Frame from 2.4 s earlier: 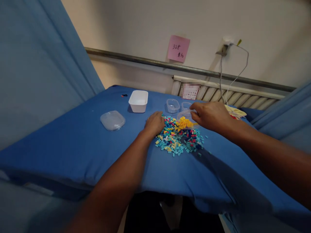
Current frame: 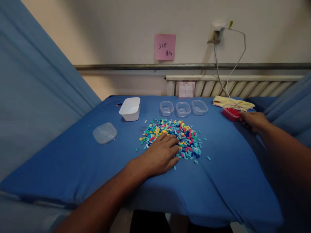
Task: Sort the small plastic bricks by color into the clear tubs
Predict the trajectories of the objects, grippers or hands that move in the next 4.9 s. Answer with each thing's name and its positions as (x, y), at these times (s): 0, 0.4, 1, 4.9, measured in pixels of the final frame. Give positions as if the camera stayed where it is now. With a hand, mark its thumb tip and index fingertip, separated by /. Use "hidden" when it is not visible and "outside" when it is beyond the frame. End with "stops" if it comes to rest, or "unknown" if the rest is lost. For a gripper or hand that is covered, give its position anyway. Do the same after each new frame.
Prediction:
pile of small colorful plastic bricks: (174, 138) (176, 142) stops
larger clear plastic tub: (232, 114) (228, 118) (183, 122) (224, 117)
left hand: (180, 160)/(178, 155) (170, 128)/(168, 122) (159, 132)/(160, 125) (171, 121)/(167, 132)
right hand: (240, 112)/(239, 118) (240, 114)/(238, 118) (190, 113)/(190, 114) (194, 131)/(193, 135)

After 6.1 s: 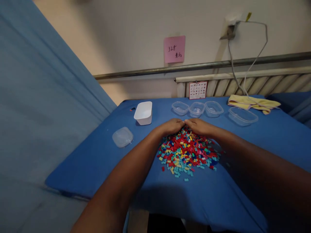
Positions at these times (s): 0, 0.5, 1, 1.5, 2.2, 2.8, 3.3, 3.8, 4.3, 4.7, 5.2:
pile of small colorful plastic bricks: (187, 150) (189, 158) (189, 151) (189, 147) (189, 149) (187, 145) (188, 143) (188, 151) (188, 150) (187, 142) (189, 143)
left hand: (186, 123)/(183, 131) (188, 135)/(183, 142) (174, 181)/(171, 146) (186, 155)/(180, 140) unknown
right hand: (184, 121)/(187, 130) (185, 132)/(179, 136) (225, 168)/(213, 143) (193, 156)/(190, 146) (196, 141)/(187, 125) (196, 150)/(186, 134) (189, 144)/(183, 129) (187, 135)/(181, 113) (215, 170)/(206, 142) (191, 157)/(189, 144) (186, 134)/(183, 125)

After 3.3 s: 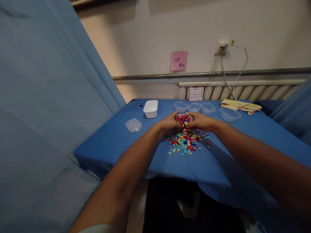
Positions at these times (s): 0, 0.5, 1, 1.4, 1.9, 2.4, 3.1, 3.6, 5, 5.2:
left hand: (183, 129)/(179, 112) (185, 122)/(180, 106) (177, 153)/(173, 134) (185, 142)/(180, 129) (181, 122)/(179, 114) (199, 162)/(199, 153) (175, 121)/(170, 117) (164, 110)/(167, 113) (184, 125)/(184, 120) (184, 139)/(183, 125)
right hand: (185, 128)/(181, 119) (184, 121)/(180, 107) (203, 149)/(199, 131) (186, 141)/(186, 132) (183, 123)/(182, 117) (185, 120)/(179, 117) (187, 132)/(181, 130) (183, 125)/(182, 120) (184, 135)/(179, 124) (190, 137)/(185, 125)

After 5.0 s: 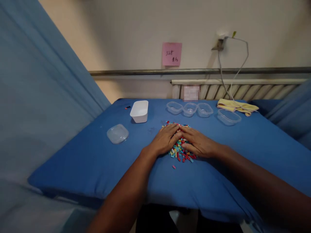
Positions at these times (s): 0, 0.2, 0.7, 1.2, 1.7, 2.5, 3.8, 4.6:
pile of small colorful plastic bricks: (179, 143) (180, 141) (177, 139) (175, 144) (178, 137) (179, 133) (174, 139) (178, 142)
left hand: (181, 134)/(181, 127) (183, 153)/(180, 134) (172, 146)/(173, 134) (175, 128)/(173, 120) (199, 160)/(195, 143) (198, 145)/(196, 145) (175, 154)/(173, 136) (172, 126)/(175, 122)
right hand: (181, 147)/(174, 133) (189, 150)/(182, 134) (186, 147)/(183, 136) (183, 137)/(175, 125) (196, 130)/(188, 120) (203, 124)/(197, 121) (175, 142)/(172, 132) (192, 139)/(188, 136)

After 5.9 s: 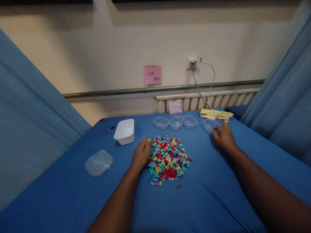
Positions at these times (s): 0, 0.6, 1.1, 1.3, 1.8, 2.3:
larger clear plastic tub: (212, 126) (197, 135) stops
left hand: (150, 139)/(153, 141) (149, 140)/(150, 141) (167, 129)/(165, 121) (163, 128)/(163, 121) (170, 127)/(173, 122) (180, 124)/(180, 119)
right hand: (213, 131)/(213, 129) (199, 143)/(197, 142) (210, 128)/(202, 130) (218, 123)/(205, 128) (212, 123)/(202, 130) (210, 123)/(202, 129)

